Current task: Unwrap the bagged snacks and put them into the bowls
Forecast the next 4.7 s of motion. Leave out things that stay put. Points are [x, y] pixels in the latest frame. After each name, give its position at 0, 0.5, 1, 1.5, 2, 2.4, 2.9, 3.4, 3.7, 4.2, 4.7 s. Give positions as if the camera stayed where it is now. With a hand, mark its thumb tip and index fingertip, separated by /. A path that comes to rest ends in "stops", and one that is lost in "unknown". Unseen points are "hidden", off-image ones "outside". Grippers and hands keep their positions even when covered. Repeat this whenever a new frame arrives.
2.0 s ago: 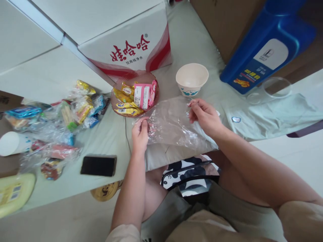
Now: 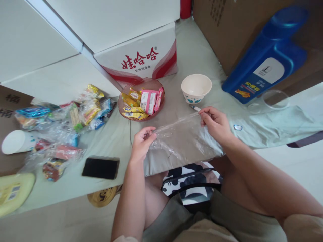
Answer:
clear plastic wrap: [178, 136] [176, 134] [178, 140] [181, 140] [197, 163] [189, 144] [174, 135] [171, 142] [172, 145] [166, 154] [170, 149]
left hand: [158, 135]/[155, 129] [151, 135]/[144, 125] [154, 133]/[151, 133] [150, 130]/[146, 135] [173, 137]/[169, 141] [156, 127]/[164, 125] [171, 132]/[168, 131] [174, 135]/[170, 132] [167, 134]/[169, 135] [170, 133]/[167, 134] [172, 133]/[170, 136]
right hand: [199, 114]/[198, 114] [203, 114]/[203, 113] [204, 118]/[204, 118] [200, 123]/[202, 127] [174, 155]/[173, 151] [183, 131]/[187, 132] [185, 124]/[186, 123] [182, 137]/[177, 126] [181, 141]/[177, 137] [179, 142]/[173, 136] [181, 134]/[177, 131]

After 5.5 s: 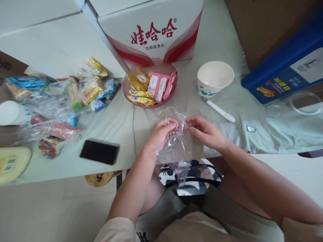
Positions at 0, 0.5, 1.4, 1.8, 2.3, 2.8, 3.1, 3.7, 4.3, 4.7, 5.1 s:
clear plastic wrap: [175, 141] [175, 143] [174, 142] [175, 144] [177, 140] [181, 135] [187, 132] [183, 125] [185, 129] [186, 128] [186, 140]
left hand: [179, 124]/[176, 125] [180, 125]/[178, 127] [181, 126]/[179, 127] [183, 127]/[181, 129] [179, 126]/[175, 127] [167, 118]/[160, 118] [170, 122]/[163, 117] [166, 122]/[157, 112] [170, 127]/[172, 121] [167, 122]/[164, 126] [163, 116]/[159, 122]
right hand: [188, 128]/[185, 124] [187, 131]/[184, 128] [187, 133]/[183, 130] [186, 134]/[184, 133] [193, 126]/[189, 127] [192, 126]/[191, 111] [204, 115]/[200, 115] [202, 119]/[198, 112] [205, 118]/[201, 118] [206, 117]/[202, 118] [198, 127]/[194, 131]

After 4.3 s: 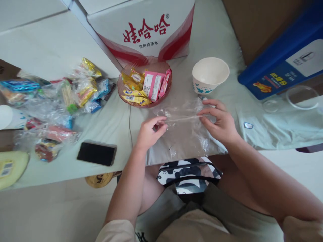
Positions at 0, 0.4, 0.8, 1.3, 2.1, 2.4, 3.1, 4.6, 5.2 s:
clear plastic wrap: [182, 128] [182, 127] [182, 140] [179, 140] [189, 115] [183, 123] [175, 120] [178, 116] [178, 123]
left hand: [167, 127]/[168, 120] [163, 121]/[160, 126] [158, 116]/[155, 122] [163, 119]/[160, 121] [170, 120]/[175, 122] [177, 130]/[179, 122] [168, 119]/[167, 119] [166, 120]/[163, 113] [171, 123]/[168, 118]
right hand: [201, 117]/[197, 117] [202, 115]/[198, 116] [193, 126]/[190, 130] [186, 139]/[190, 139] [199, 111]/[204, 115] [188, 121]/[194, 124] [180, 130]/[182, 130] [186, 115]/[186, 115] [189, 122]/[183, 112]

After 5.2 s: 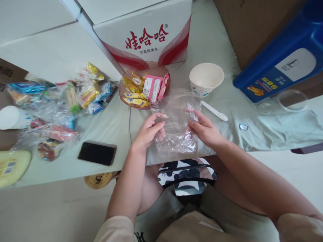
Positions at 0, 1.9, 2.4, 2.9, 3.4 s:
pink bowl of snacks: [144, 87] [144, 87] [145, 85] [141, 63] [219, 50]
white paper bowl with blue pattern: [206, 79] [206, 79] [206, 79] [150, 101] [150, 101]
right hand: [185, 123]/[180, 114] [194, 106]/[191, 104] [218, 91]/[221, 80] [197, 82]/[192, 76] [226, 78]/[225, 74]

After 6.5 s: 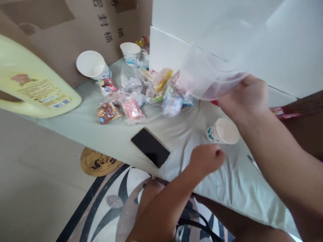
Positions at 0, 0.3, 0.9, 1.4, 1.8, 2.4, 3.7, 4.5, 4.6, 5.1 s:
white utility knife: [254, 163] [254, 163] [262, 162] [276, 169] [262, 169] [308, 177] stops
clear plastic bowl: hidden [301, 141] [294, 151] stops
blue snack packet: [173, 104] [186, 121] [225, 143] [239, 149] [227, 138] [236, 167] [252, 167] [240, 170] [241, 166] [238, 167]
clear plastic wrap: [173, 104] [186, 121] [223, 145] [238, 152] [228, 139] [236, 166] [247, 166] [244, 169] [245, 169] [236, 165]
left hand: [221, 151]/[216, 159] [187, 125]/[180, 114] [231, 145]/[224, 142] [247, 160]/[231, 140] [242, 151]/[224, 134] [236, 163]/[232, 158] [234, 160]/[233, 162] [239, 158]/[231, 159] [243, 157]/[232, 156] [239, 151]/[233, 159]

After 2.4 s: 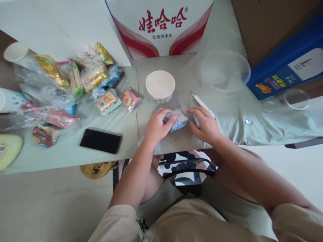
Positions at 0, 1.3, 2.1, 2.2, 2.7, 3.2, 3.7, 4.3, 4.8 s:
blue snack packet: [177, 121] [184, 115] [178, 123] [179, 119] [183, 119] [219, 75] stops
clear plastic wrap: [175, 121] [177, 117] [179, 121] [178, 121] [168, 122] [152, 133] [162, 125] [179, 113] [177, 118]
left hand: [176, 118]/[175, 114] [162, 119]/[163, 121] [170, 114]/[166, 117] [168, 111]/[165, 115] [167, 106]/[163, 117] [156, 113]/[153, 123] [155, 105]/[165, 114] [172, 126]/[172, 118] [166, 115]/[159, 100]
right hand: [190, 121]/[185, 112] [197, 120]/[195, 122] [185, 130]/[183, 129] [182, 130]/[182, 125] [180, 122]/[180, 115] [226, 99]/[244, 76] [186, 119]/[188, 121] [203, 108]/[206, 92] [198, 111]/[200, 116]

